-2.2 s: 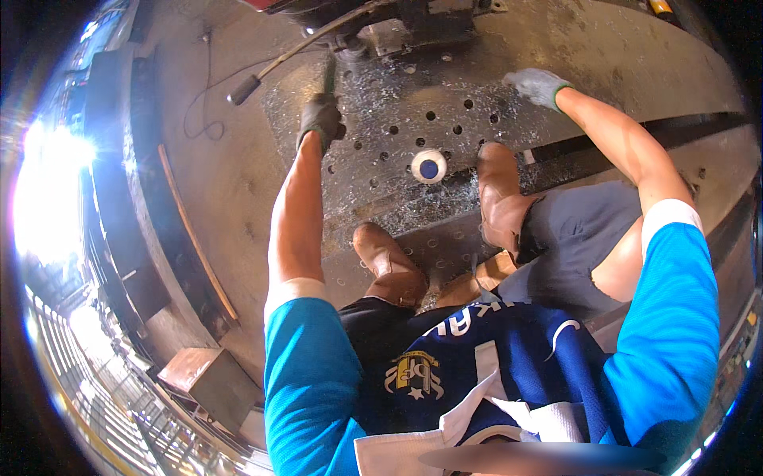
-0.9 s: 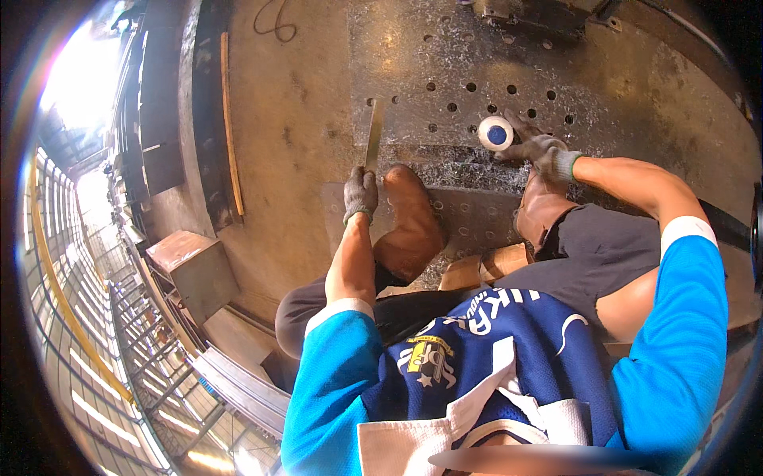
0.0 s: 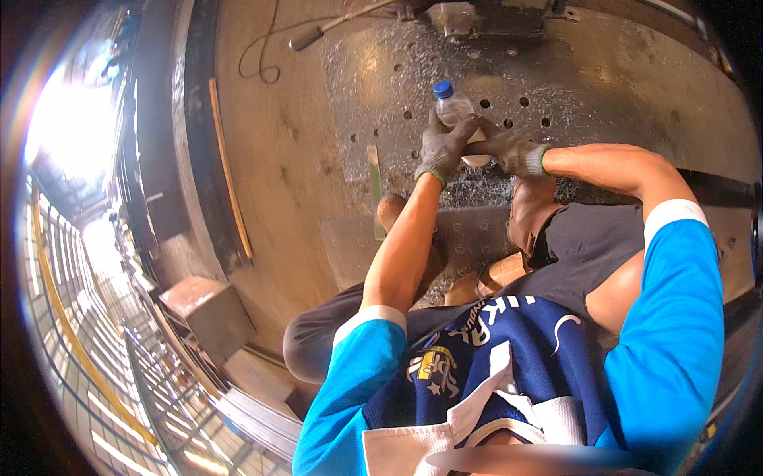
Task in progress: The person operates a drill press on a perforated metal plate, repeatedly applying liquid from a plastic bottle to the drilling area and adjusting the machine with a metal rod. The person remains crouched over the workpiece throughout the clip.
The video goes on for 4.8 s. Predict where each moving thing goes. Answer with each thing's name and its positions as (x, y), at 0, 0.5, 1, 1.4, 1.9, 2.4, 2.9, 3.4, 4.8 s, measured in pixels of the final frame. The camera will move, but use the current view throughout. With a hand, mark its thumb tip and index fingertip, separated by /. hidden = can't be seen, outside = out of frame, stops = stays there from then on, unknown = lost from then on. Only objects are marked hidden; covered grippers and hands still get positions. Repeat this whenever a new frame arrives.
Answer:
plastic bottle with blue cap: (459, 121) (470, 95) (478, 87) (479, 89) (477, 89) (473, 87) stops
drill press feed handle (metal rod with black grip): (342, 20) (342, 20) (411, 10) (406, 10) (402, 13) (396, 16) stops
left hand: (477, 122)/(453, 107) (337, 43)/(289, 17) (355, 50)/(342, 46) (352, 54)/(340, 45) (352, 55)/(341, 47) (353, 55)/(343, 46) (357, 56)/(345, 45) (359, 54)/(350, 47) (368, 59)/(363, 52)
right hand: (481, 156)/(472, 144) (466, 104)/(455, 98) (475, 92)/(465, 91) (473, 89)/(464, 95) (473, 89)/(465, 93) (478, 91)/(465, 99) (472, 78)/(461, 87) (472, 78)/(466, 83) (474, 86)/(472, 86)

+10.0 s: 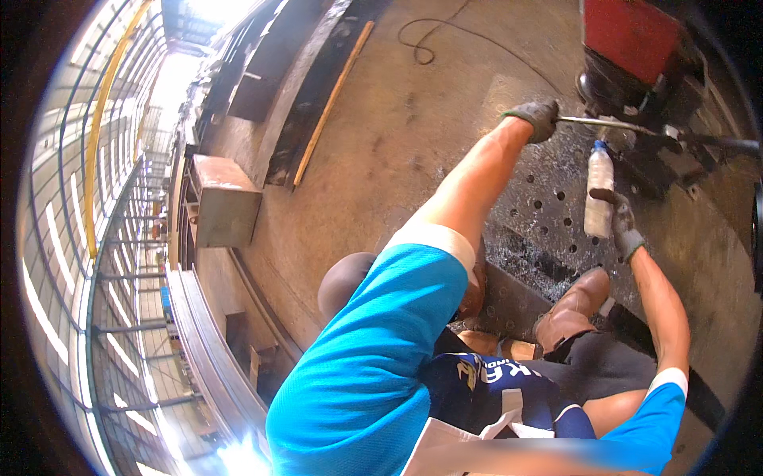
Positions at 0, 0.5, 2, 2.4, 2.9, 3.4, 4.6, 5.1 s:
left hand: (547, 125)/(546, 116) (547, 126)/(545, 113) (553, 129)/(551, 121) (553, 130)/(551, 120) (553, 131)/(552, 124) (555, 131)/(553, 125) stops

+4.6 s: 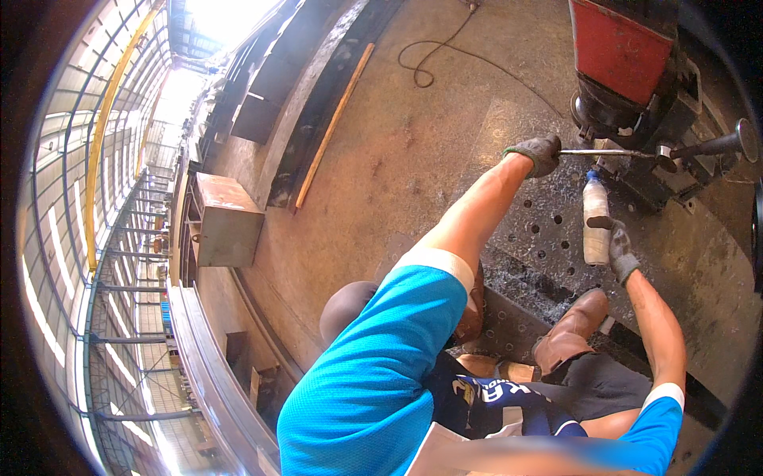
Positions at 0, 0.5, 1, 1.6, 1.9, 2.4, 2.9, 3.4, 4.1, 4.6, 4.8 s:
plastic bottle with blue cap: (596, 220) (596, 216) (593, 218) (586, 222) (583, 216) stops
drill press feed handle (metal rod with black grip): (594, 152) (594, 153) (590, 150) (582, 147) (577, 141) (571, 139) (573, 139) (574, 139) stops

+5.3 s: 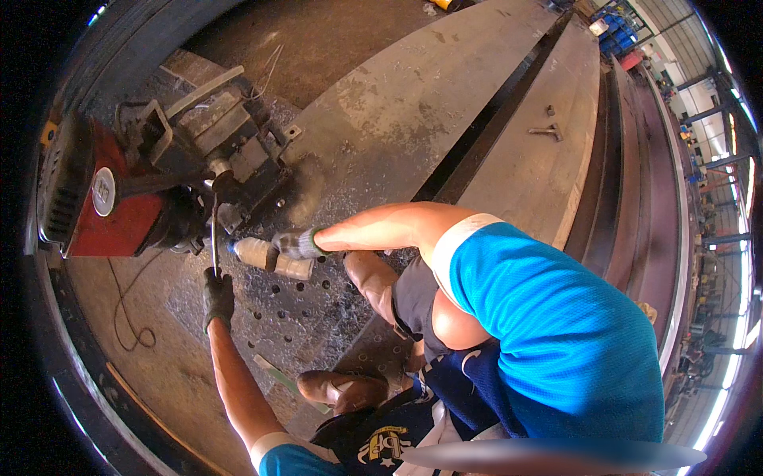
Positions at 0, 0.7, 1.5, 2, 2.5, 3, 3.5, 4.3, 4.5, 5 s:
plastic bottle with blue cap: (272, 258) (252, 276) (243, 284) (226, 318) (211, 327) (217, 321) (216, 312) (201, 328) (212, 318) (204, 328)
drill press feed handle (metal rod with black grip): (215, 238) (223, 235) (227, 232) (234, 227) stops
left hand: (226, 276)/(218, 270) (231, 271)/(220, 266) (232, 271)/(221, 264) (236, 267)/(228, 261) stops
right hand: (282, 248)/(277, 255) (286, 246)/(280, 255) (282, 237)/(280, 251) (276, 230)/(278, 246) (272, 231)/(276, 251) (279, 239)/(277, 251) (271, 232)/(276, 254) (265, 245)/(273, 261) (277, 240)/(275, 257) (267, 244)/(275, 257)

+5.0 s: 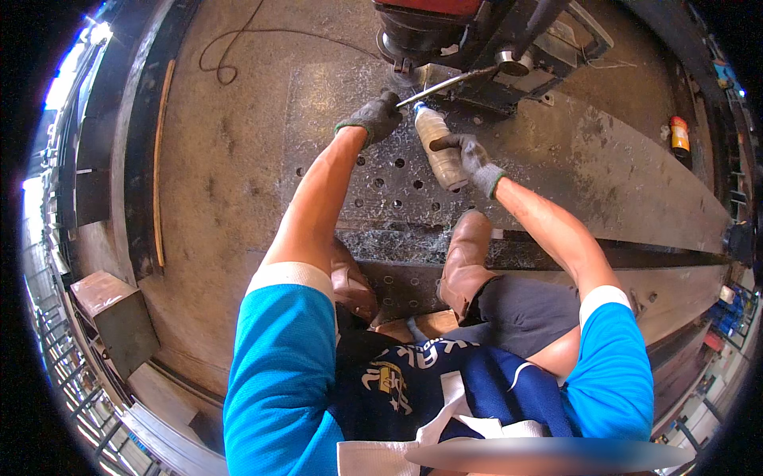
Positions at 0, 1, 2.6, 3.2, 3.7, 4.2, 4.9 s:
plastic bottle with blue cap: (440, 146) (436, 146) (582, 185) (607, 202) stops
drill press feed handle (metal rod with black grip): (426, 92) (428, 92) (382, 70) (476, 74) (577, 97) (568, 91) (580, 96)
left hand: (399, 116)/(394, 106) (401, 116)/(397, 106) (354, 97)/(338, 103) (676, 108)/(669, 56) (675, 179)/(689, 139) (676, 158)/(681, 125) (666, 152)/(663, 125)
right hand: (443, 132)/(430, 145) (451, 131)/(432, 145) (549, 194)/(541, 185) (557, 193)/(561, 181) (571, 117)/(572, 106) (563, 101)/(563, 92) (658, 152)/(658, 139)

